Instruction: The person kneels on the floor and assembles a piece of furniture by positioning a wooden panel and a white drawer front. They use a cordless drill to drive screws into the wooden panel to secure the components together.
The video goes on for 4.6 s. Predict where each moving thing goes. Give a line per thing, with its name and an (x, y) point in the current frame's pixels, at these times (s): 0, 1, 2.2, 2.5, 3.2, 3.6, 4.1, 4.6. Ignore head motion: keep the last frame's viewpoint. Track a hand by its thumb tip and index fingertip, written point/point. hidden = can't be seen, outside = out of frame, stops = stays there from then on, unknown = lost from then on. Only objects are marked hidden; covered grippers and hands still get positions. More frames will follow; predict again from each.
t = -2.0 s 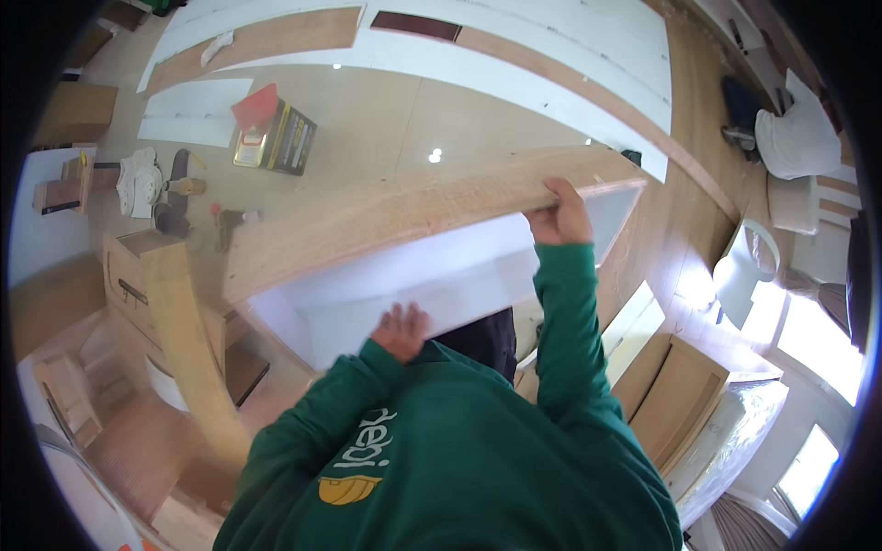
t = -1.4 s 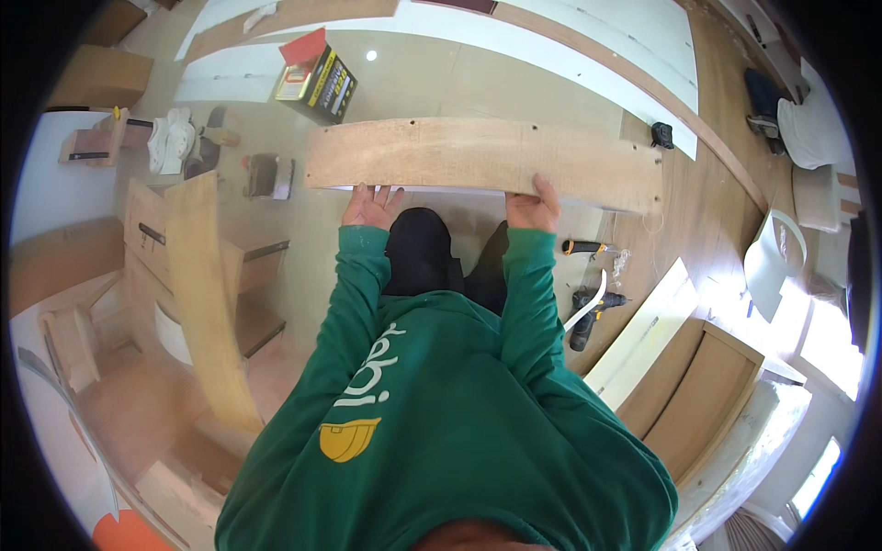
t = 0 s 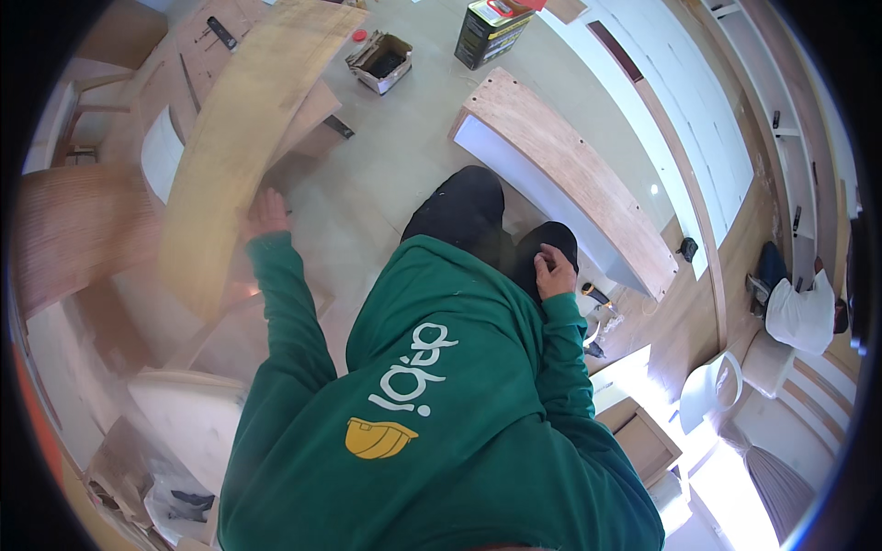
plywood panel with one white face: (237, 138) (240, 143) (539, 172) (526, 167) (514, 155) (518, 148) (610, 99) (536, 161)
left hand: (236, 209)/(254, 198) (247, 202)/(244, 190) (443, 220)/(459, 187) (461, 221)/(478, 197) (508, 249)/(518, 235) (521, 267)/(528, 227) (593, 237)/(600, 183) (460, 24)/(509, 6)
right hand: (539, 258)/(543, 247) (557, 242)/(556, 234) (680, 285)/(668, 270) (671, 295)/(660, 280) (668, 316)/(655, 295) (665, 309)/(655, 291) (695, 332)/(688, 302) (716, 329)/(714, 292)

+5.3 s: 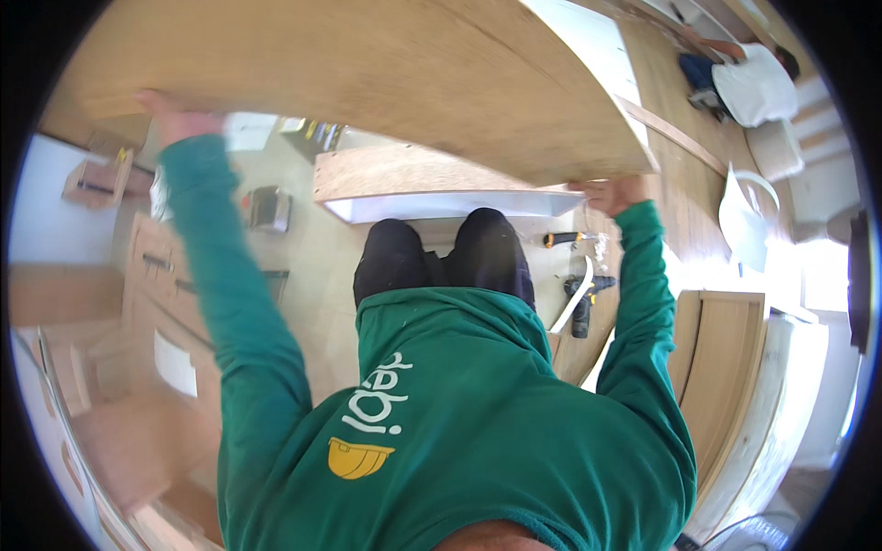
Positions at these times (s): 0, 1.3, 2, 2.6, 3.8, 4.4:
plywood panel with one white face: (379, 69) (306, 137) (309, 137) (449, 158) (452, 183) (452, 183)
left hand: (135, 93)/(178, 57) (231, 69)/(219, 67) (211, 130)/(223, 125) (385, 190)/(396, 183) (353, 284)/(351, 282) (339, 296)/(338, 292)
right hand: (624, 148)/(586, 159) (458, 232)/(413, 267) (504, 229)/(461, 236) (609, 153)/(600, 164) (599, 270)/(597, 273) (538, 314)/(539, 313)

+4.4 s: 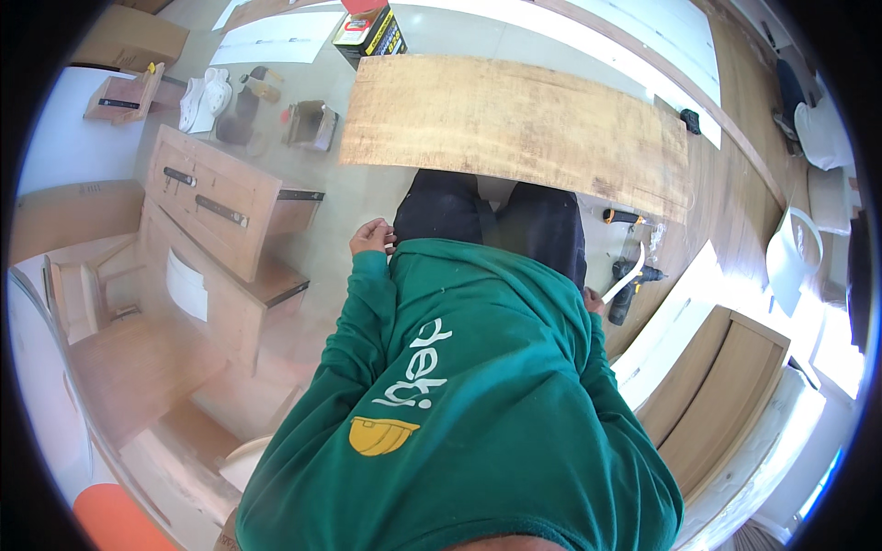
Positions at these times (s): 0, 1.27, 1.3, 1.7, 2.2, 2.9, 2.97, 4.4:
plywood panel with one white face: (524, 127) (524, 127) (524, 127) (524, 127) (525, 131) (534, 174) (532, 174) (532, 125)
left hand: (384, 225)/(383, 221) (405, 207)/(400, 200) (398, 207)/(394, 201) (354, 182)/(352, 181) (363, 107)/(357, 104) (342, 103)/(345, 108) (338, 105)/(338, 111) (438, 210)/(432, 198)
right hand: (582, 290)/(582, 288) (605, 246)/(612, 241) (606, 246)/(612, 242) (632, 237)/(640, 233) (696, 224)/(707, 226) (696, 177)/(687, 178) (694, 176)/(687, 179) (539, 182)/(535, 135)

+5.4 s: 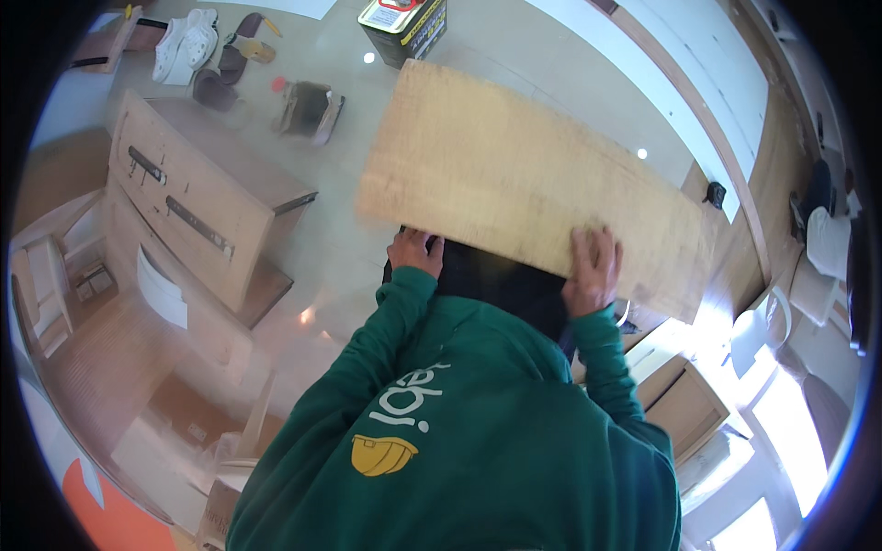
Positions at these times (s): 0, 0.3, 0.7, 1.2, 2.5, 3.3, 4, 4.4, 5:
plywood panel with one white face: (540, 182) (586, 82) (584, 67) (603, 65) (631, 124) (626, 82) (616, 97) (612, 96) (610, 120)
left hand: (437, 243)/(431, 234) (442, 273)/(438, 259) (419, 307)/(413, 294) (419, 292)/(415, 281) (425, 168)/(390, 122) (383, 76)/(351, 61) (354, 25)/(366, 8) (375, 5)/(363, 11) outside/(364, 3)
right hand: (587, 272)/(578, 232) (655, 161)/(659, 138) (661, 122)/(659, 101) (685, 121)/(684, 102) (769, 259)/(768, 226) (763, 239)/(776, 215) (718, 193)/(725, 158) (705, 185)/(712, 153) (741, 229)/(779, 212)

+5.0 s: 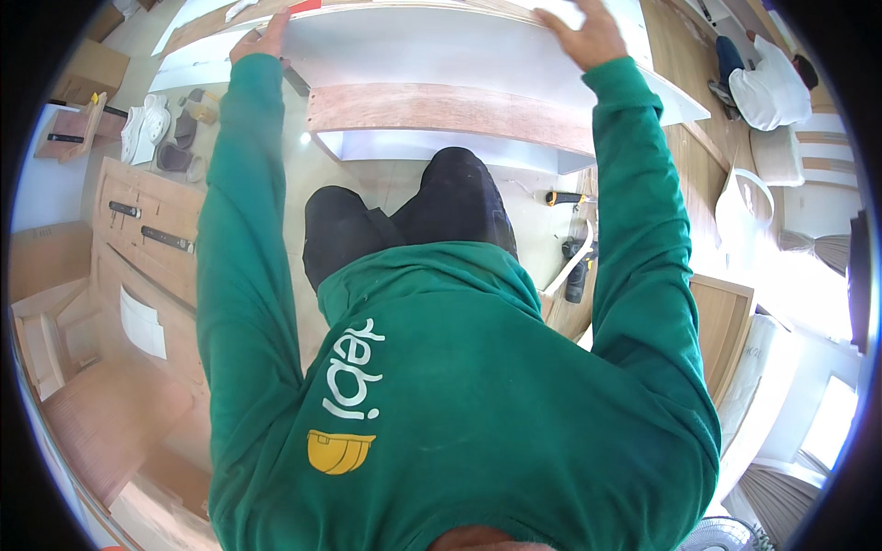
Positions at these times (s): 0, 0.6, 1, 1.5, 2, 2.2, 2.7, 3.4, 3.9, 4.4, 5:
plywood panel with one white face: (462, 50) (482, 52) (493, 55) (488, 57) (487, 58) (487, 57) (489, 53) (489, 52) (486, 52) stops
left hand: (286, 13)/(265, 35) (280, 8)/(263, 28) (279, 4)/(267, 23) stops
right hand: (547, 12)/outside (697, 99)/(689, 109) stops

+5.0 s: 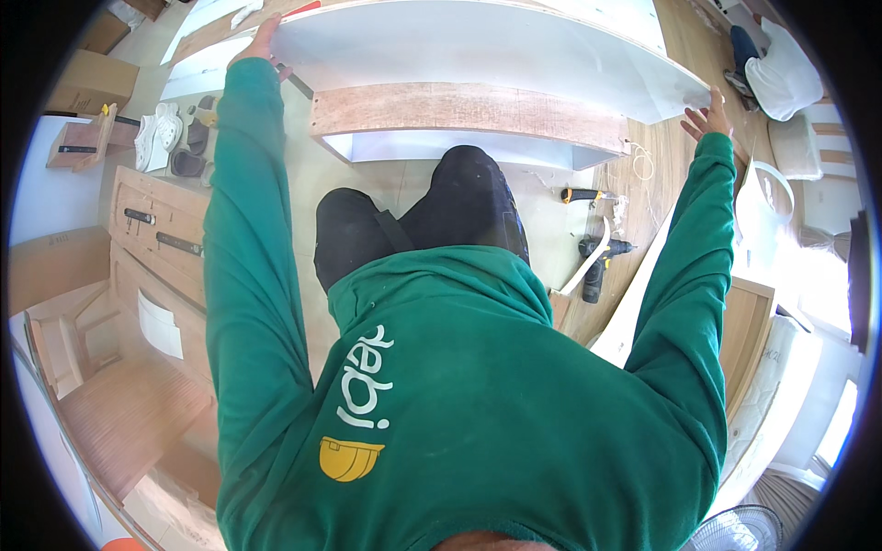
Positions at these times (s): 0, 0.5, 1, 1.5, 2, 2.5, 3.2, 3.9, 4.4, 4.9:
plywood panel with one white face: (482, 45) (486, 45) (490, 46) (489, 46) (489, 47) (491, 48) (492, 48) (491, 49) (491, 55) (488, 141)
left hand: (277, 18)/(272, 33) (275, 17)/(272, 32) (275, 18)/(274, 36) (275, 20)/(273, 40) (275, 20)/(274, 42) (274, 20)/(270, 39) (271, 21)/(274, 45) (273, 23)/(270, 41) (269, 34)/(270, 53) (296, 173)/(304, 166)
right hand: (709, 85)/(702, 99) (707, 85)/(702, 96) (709, 87)/(702, 98) (710, 88)/(703, 98) (710, 88)/(702, 98) (711, 91)/(703, 100) (711, 92)/(703, 100) (713, 95)/(704, 101) (714, 104)/(706, 108) (650, 207)/(647, 200)

